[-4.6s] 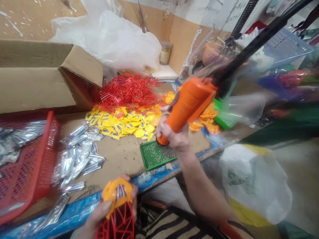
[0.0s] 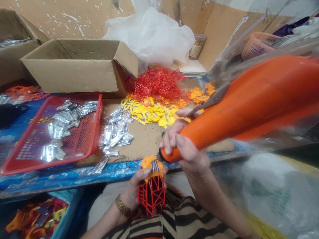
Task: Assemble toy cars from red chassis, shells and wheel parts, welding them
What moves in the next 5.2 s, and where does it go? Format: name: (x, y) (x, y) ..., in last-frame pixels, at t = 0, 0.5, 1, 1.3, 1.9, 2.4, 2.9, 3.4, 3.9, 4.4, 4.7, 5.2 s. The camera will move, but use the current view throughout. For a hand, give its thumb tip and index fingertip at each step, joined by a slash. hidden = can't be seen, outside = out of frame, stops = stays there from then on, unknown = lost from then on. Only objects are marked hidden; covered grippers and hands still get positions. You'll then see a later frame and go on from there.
orange electric screwdriver: (244, 110) (239, 120) (250, 80) (239, 71) (229, 91) (214, 102) (212, 105) (212, 104) (210, 106) (211, 105) (213, 105) (251, 105)
red toy car with orange hood: (152, 186) (152, 185) (150, 182) (154, 178) (154, 178) (153, 178) (153, 179) (154, 178) (153, 179) (154, 178) (154, 179) (152, 179)
left hand: (150, 169)/(164, 172) (151, 168)/(164, 174) (144, 169)/(159, 158) (152, 169)/(163, 159) (154, 168)/(164, 159) (150, 161)/(163, 159) (149, 161)/(163, 161) (150, 161)/(164, 160) (151, 163)/(164, 160) (151, 165)/(163, 160) (150, 165)/(162, 159) (145, 166)/(161, 159)
right hand: (170, 135)/(178, 124) (167, 140)/(179, 127) (200, 109)/(204, 101) (196, 97)/(198, 97) (194, 112)/(196, 109) (184, 115)/(187, 116) (183, 116)/(186, 115) (184, 115)/(187, 114) (182, 117)/(185, 110) (183, 116)/(187, 110) (184, 115)/(187, 111) (205, 117)/(209, 115)

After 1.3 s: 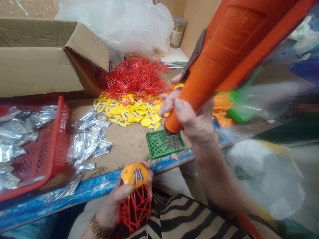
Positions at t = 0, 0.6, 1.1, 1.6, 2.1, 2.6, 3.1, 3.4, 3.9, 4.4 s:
orange electric screwdriver: (222, 56) (210, 86) (195, 99) (194, 102) (193, 101) (192, 104) (193, 101) (195, 102) (239, 107) hidden
left hand: (131, 187)/(147, 167) (133, 184)/(148, 168) (130, 174)/(147, 167) (130, 174)/(147, 168) (130, 175)/(148, 168) (131, 177)/(148, 168) (130, 181)/(147, 168) (130, 181)/(146, 168) (122, 185)/(144, 169) (120, 187)/(143, 178)
right hand: (169, 97)/(174, 96) (172, 114)/(175, 109) (164, 116)/(168, 117) (163, 118)/(167, 116) (163, 117)/(167, 115) (162, 119)/(165, 109) (163, 117)/(167, 109) (163, 117)/(168, 111) (182, 124)/(188, 120) (167, 179)/(168, 140)

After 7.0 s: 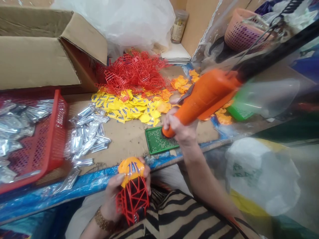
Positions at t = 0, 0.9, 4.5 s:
orange electric screwdriver: (202, 100) (232, 109) hidden
red toy car with orange hood: (133, 190) (133, 193) (136, 198)
left hand: (125, 175)/(144, 163) (122, 176)/(143, 165) (128, 171)/(142, 181)
right hand: (166, 116)/(174, 107) (181, 125)/(189, 115) unknown

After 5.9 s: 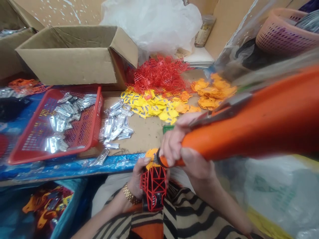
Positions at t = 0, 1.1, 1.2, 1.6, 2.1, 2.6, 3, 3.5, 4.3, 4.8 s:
orange electric screwdriver: (252, 126) (216, 48) (214, 44) stops
red toy car with orange hood: (154, 181) (135, 177) (131, 175) (127, 174) (129, 175) (120, 174) (127, 178) (135, 176) (142, 180) (142, 174)
yellow car roof panel: hidden hidden hidden hidden (159, 108) (142, 141) (150, 146) (152, 147) (155, 167) (148, 175)
left hand: (149, 157)/(157, 171) (123, 161)/(146, 147) (118, 157)/(141, 145) (116, 152)/(139, 145) (119, 152)/(142, 145) (108, 149)/(133, 139) (116, 161)/(144, 149) (131, 164)/(140, 150) (132, 164)/(144, 165) (136, 157)/(147, 155)

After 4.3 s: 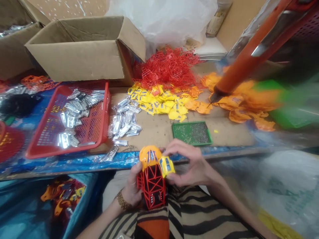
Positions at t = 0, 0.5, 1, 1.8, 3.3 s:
red toy car with orange hood: (153, 178) (152, 172) (153, 173) (152, 181) (153, 180)
yellow car roof panel: (167, 166) (159, 173) (160, 176) (157, 188) (155, 189)
left hand: (142, 162)/(154, 163) (145, 154)/(156, 153) (154, 173)/(158, 153) (149, 178)/(156, 164) (154, 190)/(159, 178)
right hand: (168, 174)/(163, 159) (161, 181)/(156, 164) (160, 184)/(156, 167) (158, 196)/(156, 179) (161, 194)/(164, 165)

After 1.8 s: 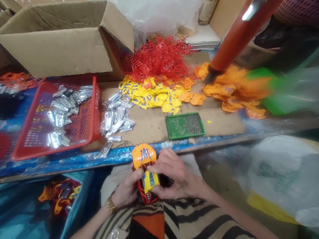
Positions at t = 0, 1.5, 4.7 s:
orange electric screwdriver: (239, 37) (239, 37) (244, 65)
left hand: (143, 171)/(150, 158) (147, 182)/(153, 171) unknown
right hand: (152, 187)/(149, 171) (155, 185)/(157, 158) (200, 84)/(203, 94)

